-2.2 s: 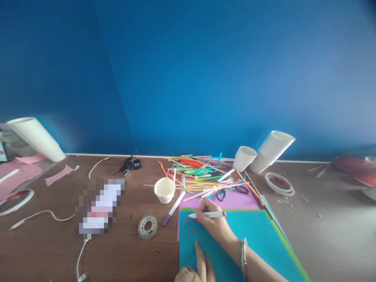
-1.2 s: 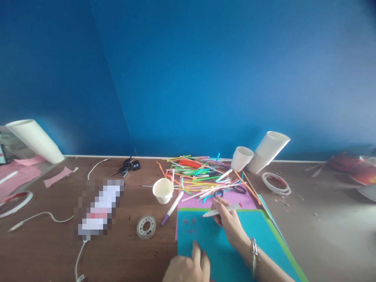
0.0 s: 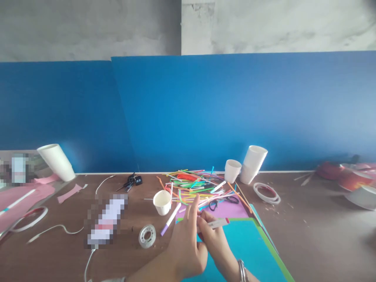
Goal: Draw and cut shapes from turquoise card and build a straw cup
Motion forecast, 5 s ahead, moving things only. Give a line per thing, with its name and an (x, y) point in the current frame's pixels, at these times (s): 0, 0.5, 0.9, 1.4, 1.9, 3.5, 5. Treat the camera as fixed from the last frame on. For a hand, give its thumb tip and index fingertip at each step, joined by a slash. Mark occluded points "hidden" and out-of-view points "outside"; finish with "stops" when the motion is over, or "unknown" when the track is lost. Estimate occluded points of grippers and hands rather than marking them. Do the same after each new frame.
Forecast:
white marker with red ends: (215, 224) (171, 194) (168, 210) (168, 210) (168, 210) (168, 210) hidden
large turquoise card sheet: (235, 252) (235, 252) (235, 252) (235, 252) (228, 249) (231, 254) (196, 172)
black-handled scissors: (222, 201) (222, 201) (222, 201) (222, 201) (222, 201) (222, 201) (218, 243)
lime green card sheet: hidden hidden hidden hidden (234, 248) (219, 235) (219, 235)
left hand: (196, 242)/(194, 196) (170, 205)/(173, 186) (158, 203)/(166, 191) (185, 231)/(193, 223) (193, 217)/(194, 224) (198, 234)/(200, 234) (171, 189)/(170, 189)
right hand: (194, 216)/(205, 227) (198, 201)/(198, 204) (178, 224)/(172, 213) (200, 217)/(201, 220) (200, 213)/(201, 219) unknown

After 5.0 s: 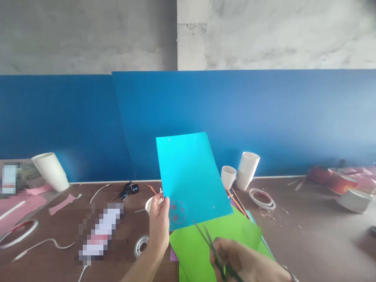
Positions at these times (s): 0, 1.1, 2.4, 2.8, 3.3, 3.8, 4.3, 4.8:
large turquoise card sheet: (192, 179) (188, 177) (199, 185) (208, 196) (208, 200) (216, 204) (210, 222) (222, 234)
black-handled scissors: (215, 252) (199, 235) (205, 232) (203, 234) (204, 234) (203, 236) (204, 235) (206, 227)
left hand: (168, 196)/(166, 196) (169, 196)/(167, 198) (176, 196)/(173, 197) (182, 200)/(180, 202) (181, 198)/(181, 200) (184, 200)/(184, 204) (180, 195)/(187, 200) (193, 214)/(193, 213)
right hand: outside/(213, 265) (188, 240)/(191, 238) (203, 229)/(196, 241) (197, 235)/(195, 243) (198, 237)/(198, 246) (196, 241)/(196, 245) (196, 240)/(199, 246) (198, 228)/(201, 236)

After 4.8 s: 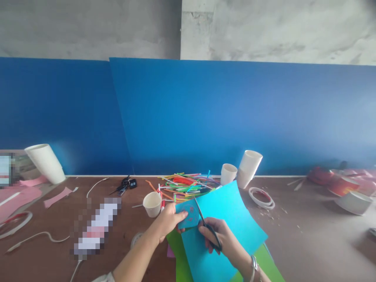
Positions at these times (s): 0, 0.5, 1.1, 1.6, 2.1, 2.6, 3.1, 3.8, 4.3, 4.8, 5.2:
large turquoise card sheet: (222, 233) (235, 244) stops
black-handled scissors: (205, 225) (207, 214) (195, 222) stops
small turquoise card piece with red drawing: (187, 215) (189, 217) (180, 202) stops
left hand: (193, 212)/(193, 211) (193, 214)/(192, 213) (187, 204)/(186, 206) (190, 206)/(188, 209) (189, 207)/(186, 213) (190, 208)/(188, 212) (190, 208)/(189, 211) (190, 206)/(190, 206) (189, 206)/(189, 205) (191, 207)/(189, 210) (190, 207)/(190, 210)
right hand: (197, 226)/(200, 233) (199, 219)/(198, 213) (187, 224)/(185, 223) (188, 222)/(189, 227) stops

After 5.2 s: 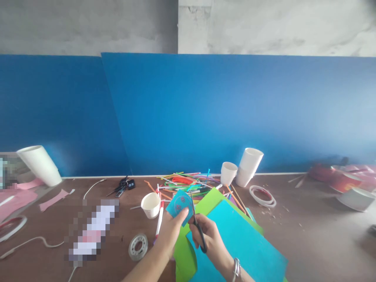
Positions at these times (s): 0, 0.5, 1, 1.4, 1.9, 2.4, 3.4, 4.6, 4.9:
right hand: (186, 224)/(189, 226) (187, 224)/(190, 227) (188, 224)/(190, 226) (189, 223)/(191, 226) (187, 224)/(190, 227) (187, 227)/(188, 228) (188, 231)/(189, 236) (188, 235)/(188, 239) (187, 230)/(189, 235)

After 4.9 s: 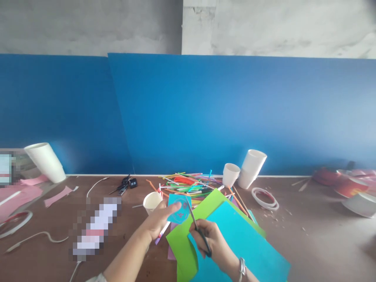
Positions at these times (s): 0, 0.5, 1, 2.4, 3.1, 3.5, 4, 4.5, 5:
left hand: (181, 203)/(183, 202) (191, 209)/(193, 211) (192, 210)/(194, 210) (187, 204)/(186, 211) stops

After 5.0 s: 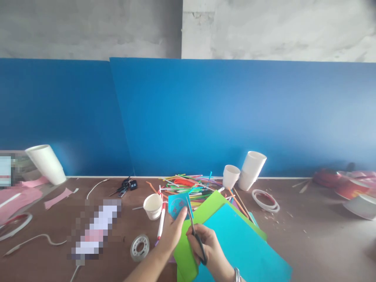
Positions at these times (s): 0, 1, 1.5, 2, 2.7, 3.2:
left hand: (186, 207)/(187, 205) (190, 210)/(192, 215) (190, 210)/(192, 214) (187, 211)/(189, 216) (190, 210)/(191, 210) (189, 211)/(189, 210)
right hand: (183, 235)/(187, 237) (187, 231)/(194, 227) stops

